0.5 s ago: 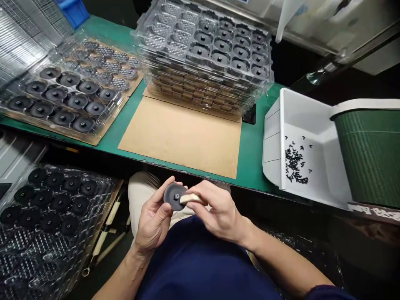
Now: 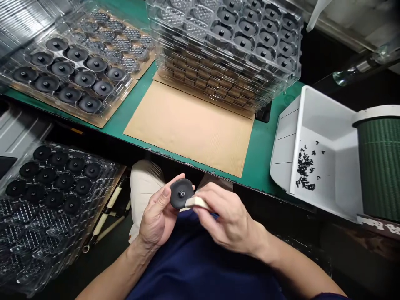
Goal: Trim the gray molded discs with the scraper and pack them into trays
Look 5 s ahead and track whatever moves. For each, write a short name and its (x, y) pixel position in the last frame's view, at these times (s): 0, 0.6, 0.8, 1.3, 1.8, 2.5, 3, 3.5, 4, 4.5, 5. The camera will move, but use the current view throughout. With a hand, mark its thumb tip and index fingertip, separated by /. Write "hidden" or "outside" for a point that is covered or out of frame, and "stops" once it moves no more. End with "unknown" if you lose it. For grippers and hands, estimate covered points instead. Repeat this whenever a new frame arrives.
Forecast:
dark gray molded disc: (182, 193) (181, 198) (182, 199) (183, 210) (182, 201) (172, 188) (180, 204) (183, 200) (178, 198) (174, 188) (163, 182)
small cream scraper: (198, 203) (195, 195) (196, 198) (180, 200) (179, 193) (184, 196) (177, 198) (181, 191) (182, 192) (183, 182) (157, 200)
left hand: (171, 185)/(181, 175) (171, 182)/(186, 180) (175, 184)/(190, 186) (178, 184)/(190, 198) (173, 180)/(190, 178) (163, 190)/(167, 170) (175, 181)/(190, 198) (178, 180)/(190, 192) (169, 178)/(186, 184) (161, 179)/(176, 169) (159, 197)/(154, 163)
right hand: (202, 200)/(194, 200) (198, 199)/(202, 203) (199, 199)/(201, 202) (193, 203)/(189, 198) (191, 193)/(189, 193) (190, 194)/(191, 200) (188, 199)/(183, 193) (188, 199)/(181, 192) (186, 195)/(193, 193) (186, 188)/(187, 189) (171, 204)/(181, 208)

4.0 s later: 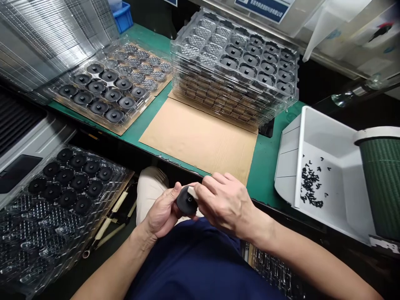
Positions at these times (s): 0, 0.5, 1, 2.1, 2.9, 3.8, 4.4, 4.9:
dark gray molded disc: (187, 201) (184, 191) (178, 183) (186, 197) (183, 187) (203, 193) (214, 193) (210, 200)
small cream scraper: (193, 193) (196, 184) (180, 194) (195, 189) (234, 160) (238, 162) stops
left hand: (180, 182)/(194, 189) (173, 181)/(186, 175) (175, 195)/(170, 167) (176, 193)/(186, 178) (173, 181)/(181, 167) (210, 189)/(204, 180) (207, 197)/(206, 188) (187, 204)/(200, 204)
right hand: (195, 198)/(201, 197) (195, 191)/(195, 193) (184, 202)/(191, 208) (199, 194)/(206, 198) (232, 166)/(225, 160) (217, 192)/(216, 207) (229, 193)/(223, 201) (228, 208)/(221, 190)

